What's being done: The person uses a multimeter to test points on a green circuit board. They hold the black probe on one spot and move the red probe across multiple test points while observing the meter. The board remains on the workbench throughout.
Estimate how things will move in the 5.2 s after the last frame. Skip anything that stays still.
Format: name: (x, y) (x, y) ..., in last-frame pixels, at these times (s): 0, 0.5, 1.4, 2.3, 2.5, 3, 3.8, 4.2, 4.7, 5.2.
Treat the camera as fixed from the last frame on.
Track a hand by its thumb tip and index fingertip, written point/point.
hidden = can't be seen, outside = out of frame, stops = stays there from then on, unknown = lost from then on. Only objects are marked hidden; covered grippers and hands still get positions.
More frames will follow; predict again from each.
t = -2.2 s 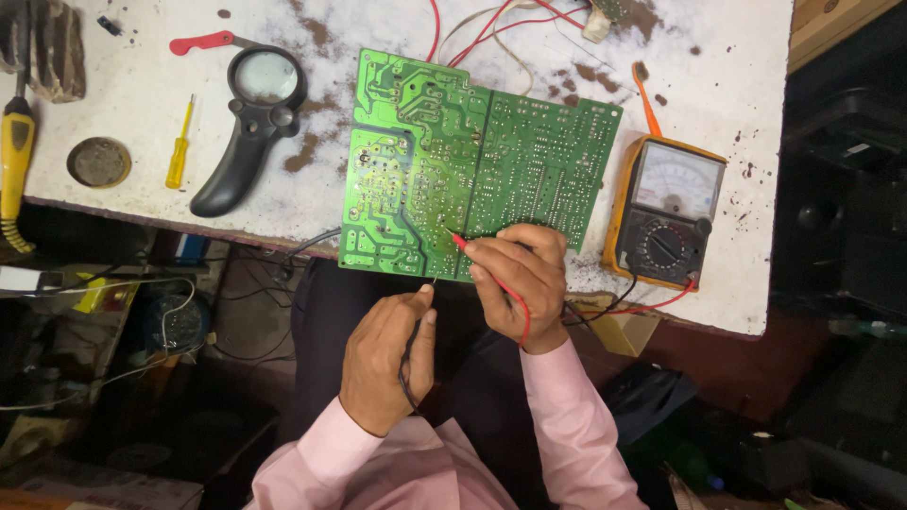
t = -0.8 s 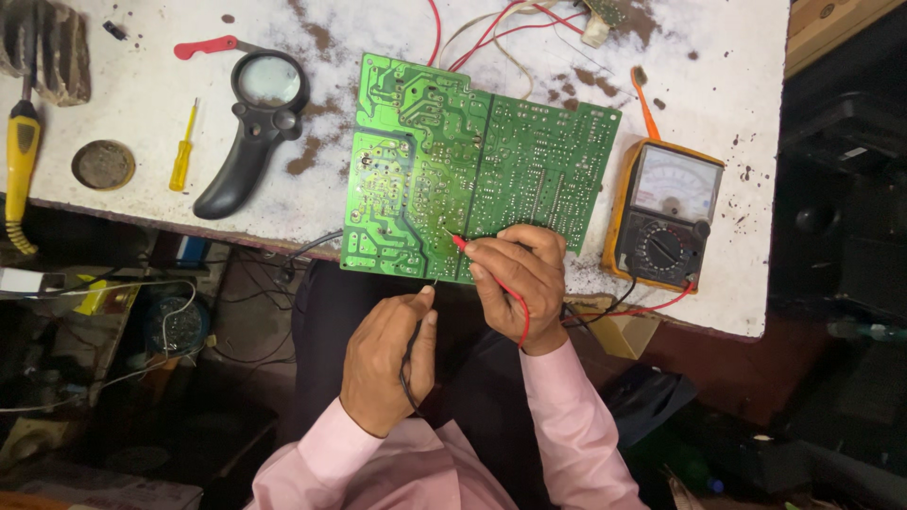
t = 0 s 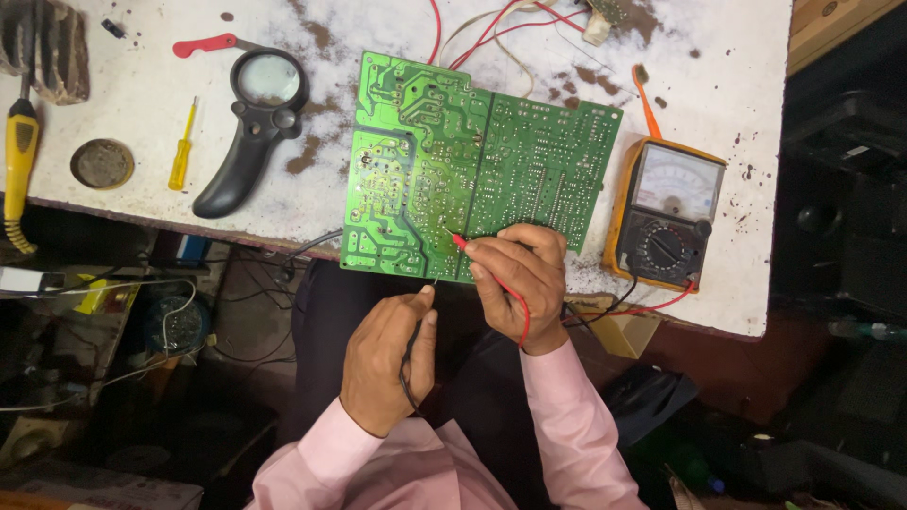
red multimeter probe: (473, 252) (475, 251) (474, 255) (472, 253) (473, 253) (477, 252) (482, 245) stops
right hand: (471, 259)/(471, 245) (472, 259)/(474, 243) (473, 260)/(472, 249) (470, 260)/(471, 247) (472, 258)/(471, 247) (475, 257)/(477, 244) (477, 253)/(480, 239) (488, 248)/(488, 237) stops

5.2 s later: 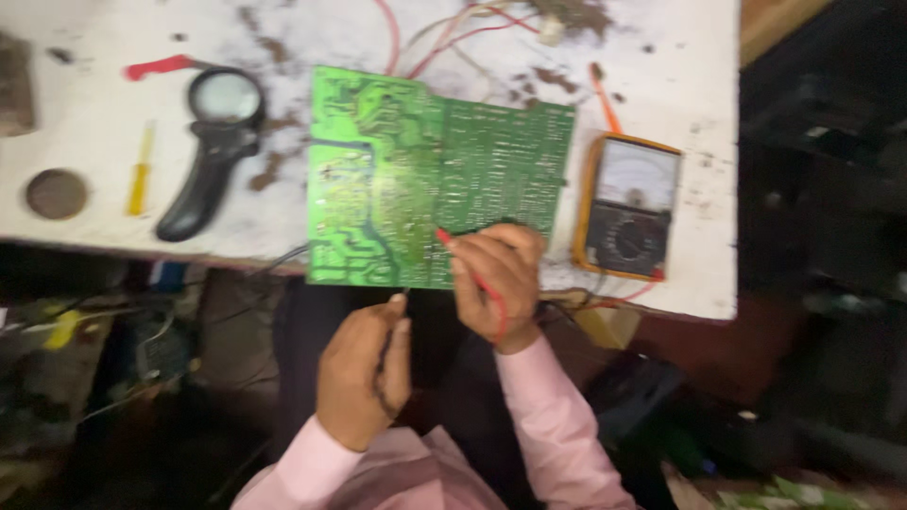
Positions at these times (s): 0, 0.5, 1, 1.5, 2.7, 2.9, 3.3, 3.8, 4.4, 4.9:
red multimeter probe: (453, 246) (456, 253) (454, 250) (455, 252) (509, 224) (517, 212) (541, 200) (545, 198) (582, 223) (603, 239)
black multimeter probe: (394, 322) (389, 327) (396, 323) (393, 325) (388, 312) (381, 307) (381, 292) (393, 277) (416, 304) (425, 325)
green circuit board: (435, 181) (435, 181) (435, 181) (435, 181) (435, 181) (435, 181) (435, 181) (435, 181) (443, 182) (449, 194)
left hand: (400, 322)/(400, 307) (399, 324)/(397, 310) (401, 322)/(401, 306) (401, 322)/(400, 305) (397, 309)/(397, 293) (395, 299)/(394, 284) (396, 281)/(393, 267) (411, 268)/(394, 260) (433, 295)/(426, 279) (445, 315)/(435, 297)
right hand: (455, 254)/(454, 242) (455, 263)/(454, 251) (454, 256)/(455, 246) (455, 256)/(455, 246) (498, 235)/(500, 222) (515, 225)/(512, 216) (529, 208)/(529, 193) (536, 204)/(532, 193) (569, 231)/(578, 208) (585, 247)/(600, 223)

